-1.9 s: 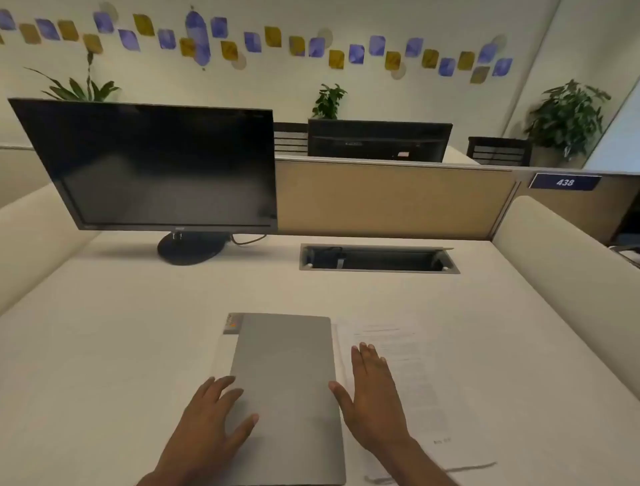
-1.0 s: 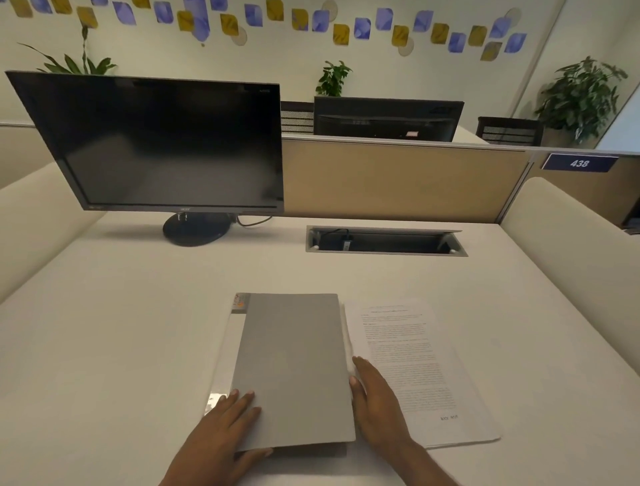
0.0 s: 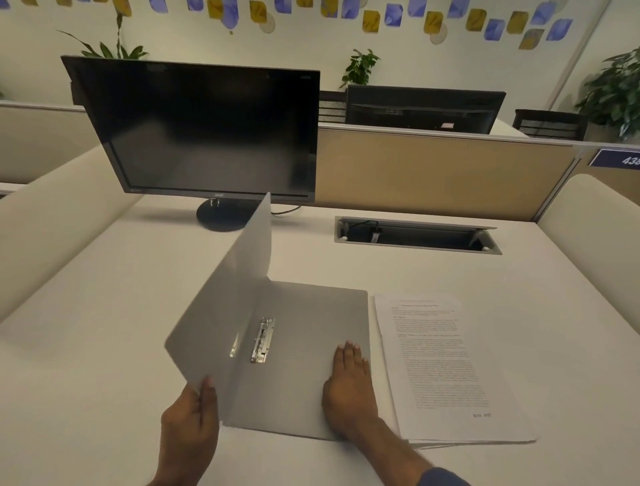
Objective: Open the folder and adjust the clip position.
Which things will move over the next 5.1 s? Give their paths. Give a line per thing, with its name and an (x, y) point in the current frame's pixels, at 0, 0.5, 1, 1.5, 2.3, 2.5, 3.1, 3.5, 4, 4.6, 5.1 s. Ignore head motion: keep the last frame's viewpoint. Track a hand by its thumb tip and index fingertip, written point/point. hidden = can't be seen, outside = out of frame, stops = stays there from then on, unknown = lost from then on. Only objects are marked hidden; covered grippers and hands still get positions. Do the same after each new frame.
left hand: (210, 380)/(217, 389) (187, 384)/(198, 392) (187, 378)/(178, 433) (233, 372)/(212, 397) (244, 346)/(243, 315) stops
right hand: (338, 375)/(344, 342) (336, 364)/(354, 334) (335, 363)/(355, 334) (317, 361)/(356, 334) (320, 360)/(347, 333) (294, 362)/(303, 340) (261, 361)/(274, 353) (274, 342)/(282, 349) (269, 345)/(285, 337) (271, 339)/(281, 330) (271, 324)/(270, 327)

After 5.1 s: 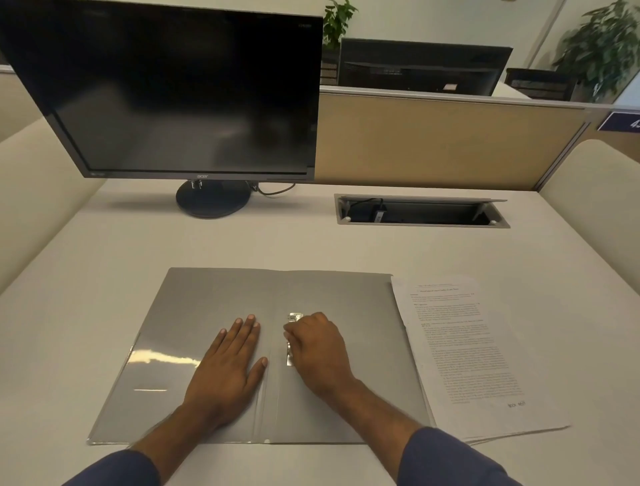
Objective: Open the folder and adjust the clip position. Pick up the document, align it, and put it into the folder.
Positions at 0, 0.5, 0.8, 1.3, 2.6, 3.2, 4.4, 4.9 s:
left hand: (263, 357)/(254, 321) (261, 355)/(253, 319) (264, 356)/(254, 319) (263, 356)/(254, 319) (369, 359)/(361, 330) (457, 369)/(437, 339) (445, 355)/(429, 350) (445, 352)/(423, 351)
right hand: (288, 329)/(286, 331) (288, 290)/(284, 293) (292, 291)/(286, 296) (290, 288)/(292, 289) (452, 346)/(456, 331) (516, 357)/(520, 335) (511, 356)/(510, 340) (513, 357)/(511, 339)

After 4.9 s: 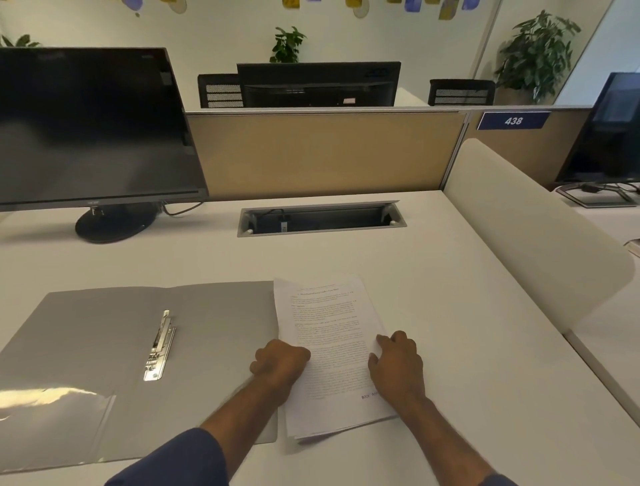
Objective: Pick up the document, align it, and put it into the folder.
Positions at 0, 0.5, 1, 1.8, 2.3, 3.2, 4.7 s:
stack of printed papers: (335, 353) (337, 348) (336, 348) (317, 323) (284, 320) (202, 300) (229, 329)
left hand: (305, 351)/(291, 353) (307, 342)/(301, 339) (309, 341)/(307, 335) (281, 333)/(282, 323) (248, 331)/(251, 317) (166, 324)/(173, 299) (131, 360)/(125, 331)
right hand: (373, 349)/(378, 333) (375, 348)/(380, 335) (375, 348)/(380, 335) (353, 321)/(364, 319) (319, 324)/(318, 311) (241, 312)/(242, 301) (257, 340)/(260, 325)

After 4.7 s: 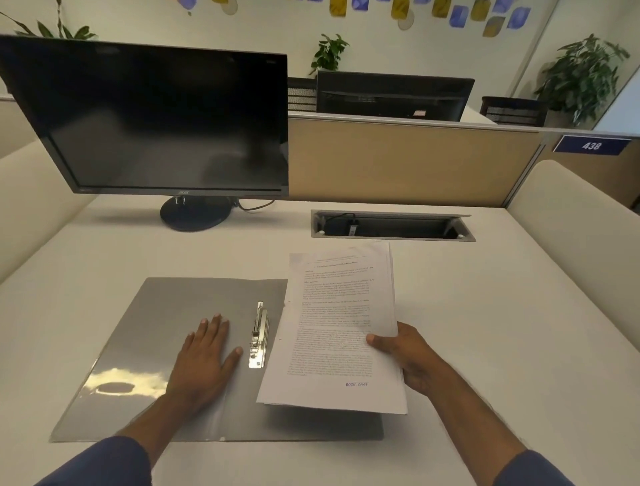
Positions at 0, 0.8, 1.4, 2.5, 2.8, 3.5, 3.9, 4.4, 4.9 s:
stack of printed papers: (337, 326) (390, 339) (384, 342) (377, 356) (380, 357) (379, 359) (379, 363) stops
left hand: (236, 346)/(223, 318) (288, 347)/(270, 318) (299, 353)/(280, 324) (311, 372)/(306, 361) (333, 394)/(323, 384) (351, 438)/(324, 375) (352, 446)/(324, 378) stops
right hand: (364, 339)/(361, 325) (417, 349)/(410, 336) (412, 351)/(404, 338) (406, 354)/(426, 345) (421, 363)/(420, 350) (437, 381)/(429, 351) (438, 386)/(430, 357) (387, 329)/(385, 307) (338, 302)/(337, 286)

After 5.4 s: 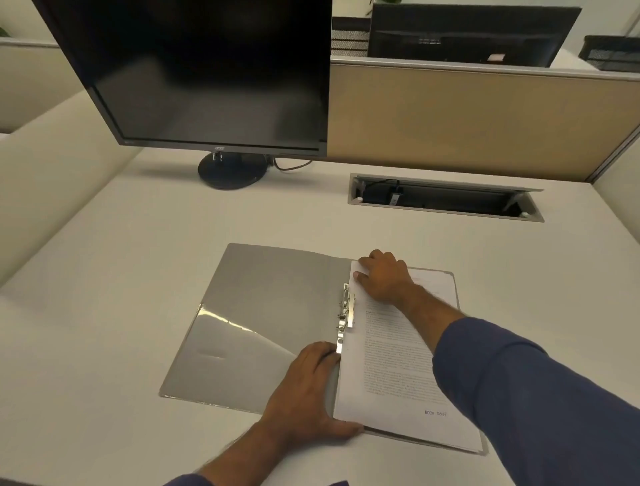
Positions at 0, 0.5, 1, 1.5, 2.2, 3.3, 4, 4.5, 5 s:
right hand: (357, 270)/(363, 263) (351, 267)/(361, 258) (372, 265)/(387, 268) (455, 276)/(467, 284) (453, 312)/(456, 330) (456, 337)/(466, 362) (459, 374)/(464, 387) (440, 439)/(462, 373) (446, 449)/(459, 386)

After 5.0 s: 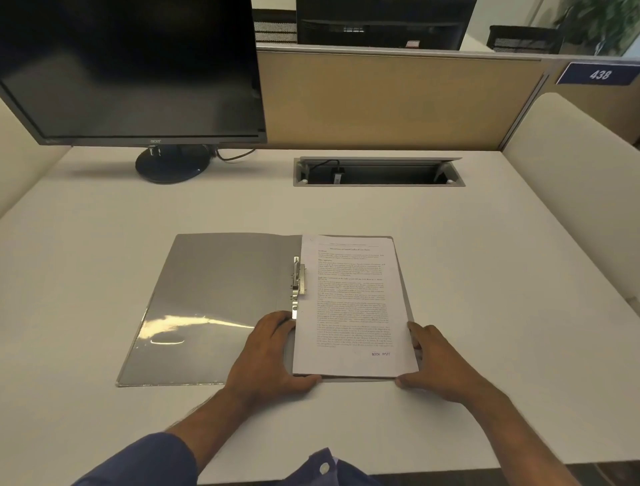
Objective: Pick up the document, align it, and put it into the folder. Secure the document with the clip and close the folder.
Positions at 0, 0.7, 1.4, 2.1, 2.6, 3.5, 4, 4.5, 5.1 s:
left hand: (321, 377)/(298, 321) (322, 376)/(300, 321) (321, 375)/(300, 321) (324, 375)/(296, 316) (323, 374)/(298, 317) (287, 266)/(285, 255) (299, 262)/(298, 263) (302, 285)/(300, 282) (298, 302)/(297, 300)
right hand: (393, 380)/(402, 329) (400, 382)/(409, 345) (402, 380)/(410, 347) (394, 321)/(406, 302) (346, 280)/(370, 256) (337, 286)/(357, 260) stops

